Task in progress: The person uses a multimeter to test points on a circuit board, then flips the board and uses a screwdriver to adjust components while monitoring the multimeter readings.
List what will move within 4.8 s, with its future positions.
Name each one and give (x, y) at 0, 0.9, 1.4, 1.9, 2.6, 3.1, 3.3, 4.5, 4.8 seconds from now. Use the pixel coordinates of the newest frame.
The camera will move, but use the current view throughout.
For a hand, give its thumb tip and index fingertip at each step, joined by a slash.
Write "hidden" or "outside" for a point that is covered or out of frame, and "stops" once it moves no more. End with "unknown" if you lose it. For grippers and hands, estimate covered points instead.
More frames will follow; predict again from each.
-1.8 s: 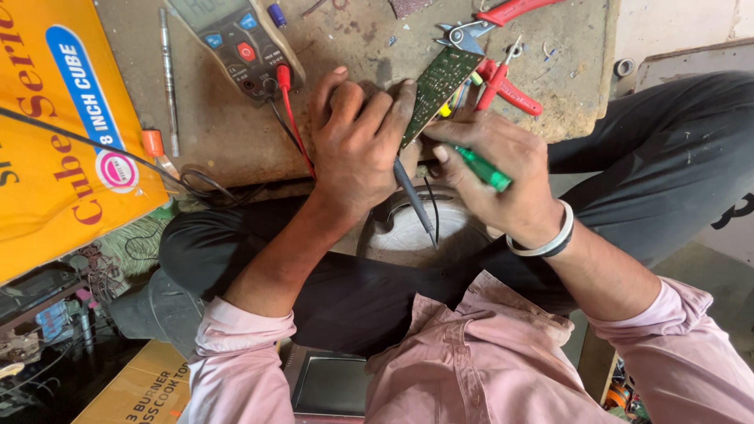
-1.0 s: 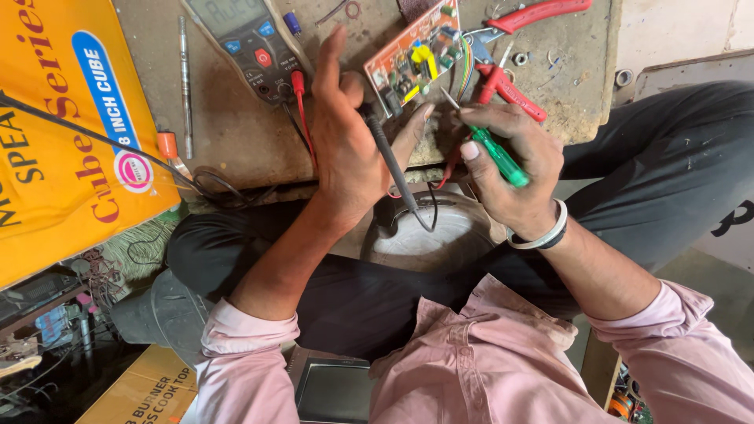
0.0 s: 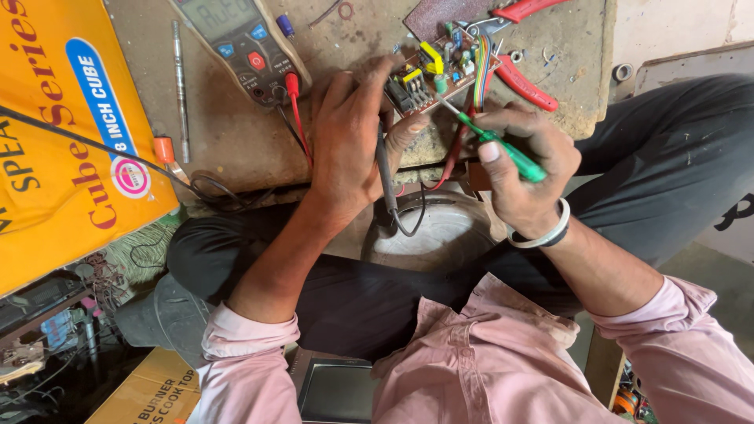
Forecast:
small circuit board: (431, 71) (462, 75) (462, 74) (460, 72) (462, 85) (463, 97) stops
green screwdriver: (501, 145) (506, 152) (499, 156) (485, 154) (499, 171) (490, 174) (487, 174) (492, 169) (492, 169)
black multimeter probe: (384, 167) (407, 174) (408, 176) (411, 179) (410, 181) (407, 188) stops
left hand: (430, 124)/(393, 55) (450, 141)/(416, 66) (450, 143)/(417, 66) (425, 132)/(414, 68) (450, 141)/(424, 80) (441, 143)/(424, 84) stops
right hand: (486, 141)/(490, 122) (484, 133)/(481, 127) (478, 133)/(479, 125) (457, 142)/(465, 123) (469, 158)/(476, 144) (461, 162)/(468, 152) (457, 160)/(464, 150) (462, 154)/(461, 139) (463, 154)/(462, 139)

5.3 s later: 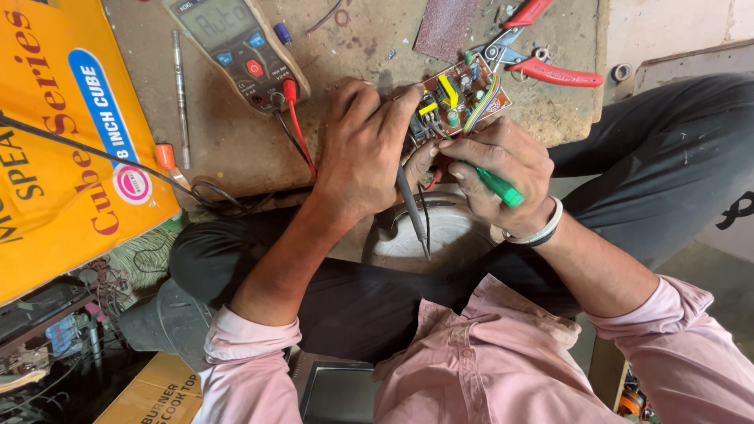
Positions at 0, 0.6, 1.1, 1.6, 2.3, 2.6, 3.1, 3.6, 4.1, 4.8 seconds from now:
right hand: (449, 162)/(450, 144) (449, 158)/(453, 142) (457, 160)/(476, 150) (450, 158)/(459, 148) (447, 161)/(456, 148) (450, 163)/(461, 148) (446, 156)/(466, 138) (447, 155)/(465, 138) (445, 149)/(458, 135) (454, 152)/(464, 138)

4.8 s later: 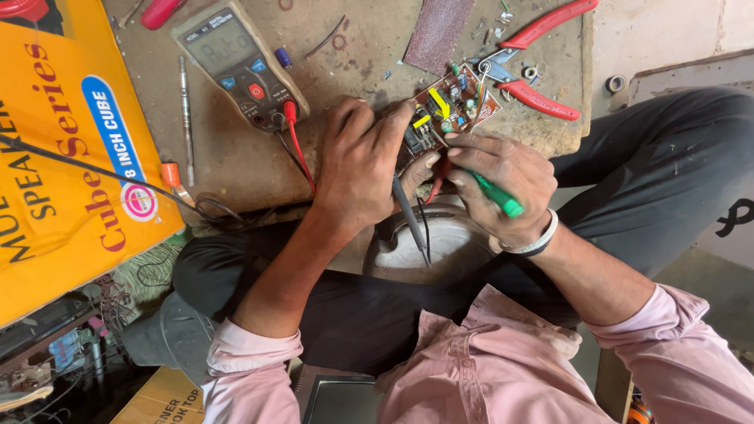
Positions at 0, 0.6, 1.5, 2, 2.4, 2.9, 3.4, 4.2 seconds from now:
small circuit board: (448, 108) (444, 111) (445, 112) (445, 109) (437, 109) (420, 116) (417, 111) (406, 113)
green screwdriver: (483, 184) (478, 183) (472, 188) (482, 186) (495, 181) (474, 193) (461, 170) (462, 169)
black multimeter probe: (404, 205) (405, 208) (405, 209) (405, 207) (397, 203) (370, 195) (371, 189) (359, 167)
left hand: (432, 156)/(409, 103) (428, 158)/(407, 103) (427, 162)/(409, 107) (431, 158)/(407, 103) (416, 151)/(405, 108) (381, 139)/(373, 123) (405, 142)/(376, 132) (388, 125)/(380, 92)
right hand: (450, 168)/(459, 154) (443, 170)/(448, 155) (438, 175)/(444, 161) (451, 171)/(455, 160) (462, 164)/(470, 152) (442, 188)/(448, 165) (435, 159)/(433, 136) (450, 155)/(447, 128)

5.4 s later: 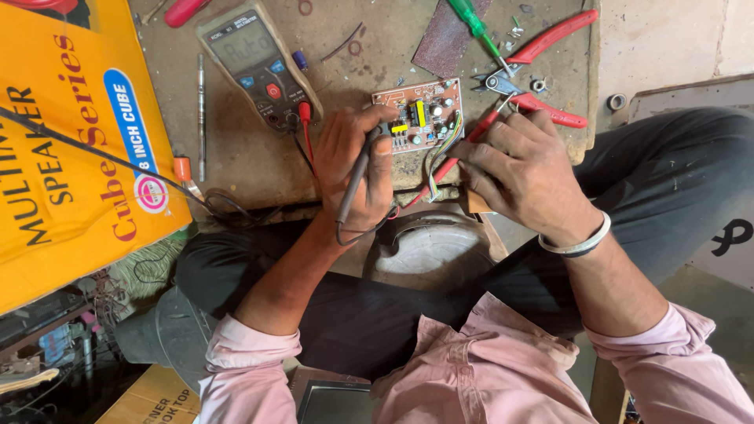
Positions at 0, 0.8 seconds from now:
small circuit board: (418, 115) (471, 149)
black multimeter probe: (358, 172) (412, 180)
red multimeter probe: (469, 141) (533, 147)
left hand: (389, 136)/(388, 112) (445, 188)/(422, 132)
right hand: (466, 177)/(455, 151) (538, 136)/(542, 135)

